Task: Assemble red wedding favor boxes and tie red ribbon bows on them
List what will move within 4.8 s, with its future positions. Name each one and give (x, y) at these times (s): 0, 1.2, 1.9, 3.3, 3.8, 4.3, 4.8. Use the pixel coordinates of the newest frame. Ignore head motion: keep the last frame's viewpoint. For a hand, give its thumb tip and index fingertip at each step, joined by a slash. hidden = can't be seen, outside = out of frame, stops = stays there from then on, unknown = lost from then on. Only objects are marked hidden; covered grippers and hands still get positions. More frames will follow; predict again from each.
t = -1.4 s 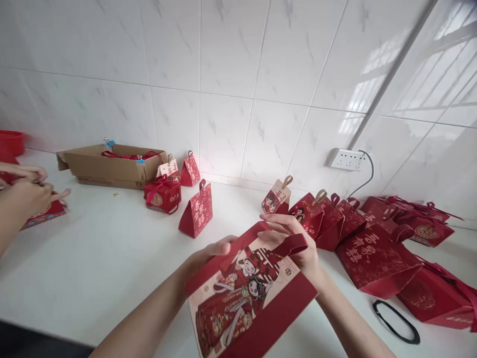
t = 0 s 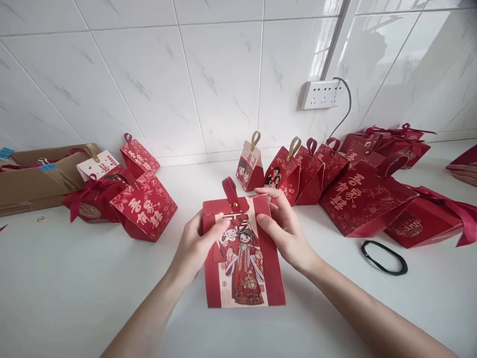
red favor box with bride and groom illustration and red loop: (243, 254) (244, 243) (243, 242) (243, 244) (238, 254) stops
left hand: (229, 219)/(228, 216) (231, 234)/(226, 233) (231, 232)/(225, 231) (229, 232)/(224, 233) (229, 226)/(231, 230) stops
right hand: (260, 214)/(259, 195) (267, 235)/(258, 213) (272, 222)/(254, 215) (256, 220)/(260, 219) (250, 231)/(253, 229) stops

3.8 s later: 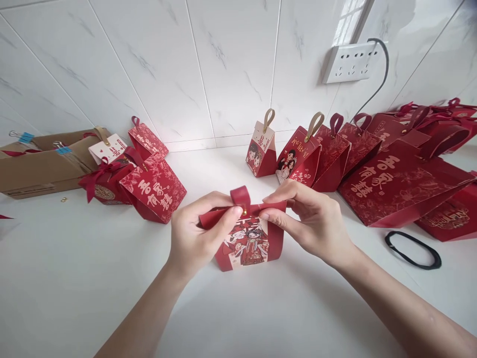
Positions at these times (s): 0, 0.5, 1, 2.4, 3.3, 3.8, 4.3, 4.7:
red favor box with bride and groom illustration and red loop: (248, 237) (246, 236) (247, 237) (248, 238) (247, 240) (244, 202) (312, 315) (253, 213)
left hand: (239, 207)/(241, 211) (242, 207)/(241, 213) (241, 210)/(243, 211) (244, 212)/(242, 218) (237, 214)/(233, 219) (209, 242)/(232, 232) (268, 225)/(257, 215) (255, 212)/(244, 205)
right hand: (263, 213)/(266, 211) (261, 212)/(264, 210) (261, 211)/(265, 211) (263, 214)/(268, 211) (264, 218)/(267, 214) (280, 222)/(270, 241) (297, 245)/(295, 237) (302, 165)/(280, 166)

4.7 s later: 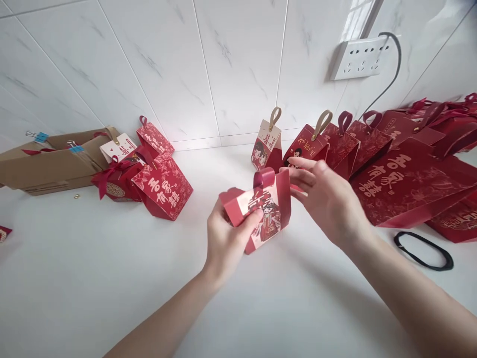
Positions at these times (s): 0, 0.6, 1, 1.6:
red favor box with bride and groom illustration and red loop: (259, 211) (267, 235) (266, 239) (266, 240)
left hand: (262, 209)/(251, 202) (259, 211)/(237, 182) (255, 213)/(257, 213) (250, 208)/(247, 211)
right hand: (310, 163)/(287, 164) (282, 199)/(279, 190) (277, 208)/(276, 211) (275, 212)/(273, 210)

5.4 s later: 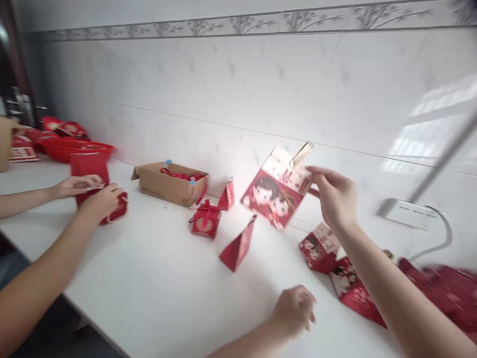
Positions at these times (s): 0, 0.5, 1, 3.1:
red favor box with bride and groom illustration and red loop: hidden hidden outside (318, 213)
red and cream cartoon couple box with gold loop: (277, 188) (320, 317) (313, 310) (313, 312)
left hand: (316, 289)/(317, 294) (330, 309)/(318, 298) (328, 314)/(314, 296) (323, 313)/(313, 294)
right hand: (315, 174)/(304, 169) (386, 270)/(369, 261) outside (318, 194)/(313, 197)

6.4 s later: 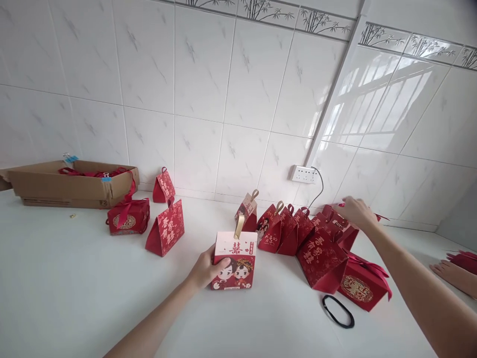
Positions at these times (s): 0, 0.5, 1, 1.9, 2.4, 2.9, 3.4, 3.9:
red and cream cartoon couple box with gold loop: (234, 262) (229, 253) (234, 255) (237, 258) (240, 260) (241, 260) (237, 255) (237, 255)
red triangular box with gold characters: (166, 228) (166, 228) (166, 228) (166, 228) (166, 228) (161, 237) (395, 197) (462, 306)
red box with gold emblem and ribbon bow: (128, 217) (128, 217) (128, 217) (128, 217) (128, 217) (128, 217) (130, 213) (163, 200)
left hand: (230, 257)/(230, 249) (225, 247)/(222, 242) (229, 250)/(223, 233) (236, 235)/(233, 235) (235, 238)/(232, 232) (226, 255)/(222, 244) (155, 220)/(113, 212) (186, 229)/(145, 194)
right hand: (326, 205)/(340, 204) (236, 225)/(235, 228) (240, 237)/(244, 229) (270, 227)/(264, 225) (256, 231)/(260, 238) (170, 219)/(156, 227) (410, 174)/(417, 195) (376, 248)/(378, 231)

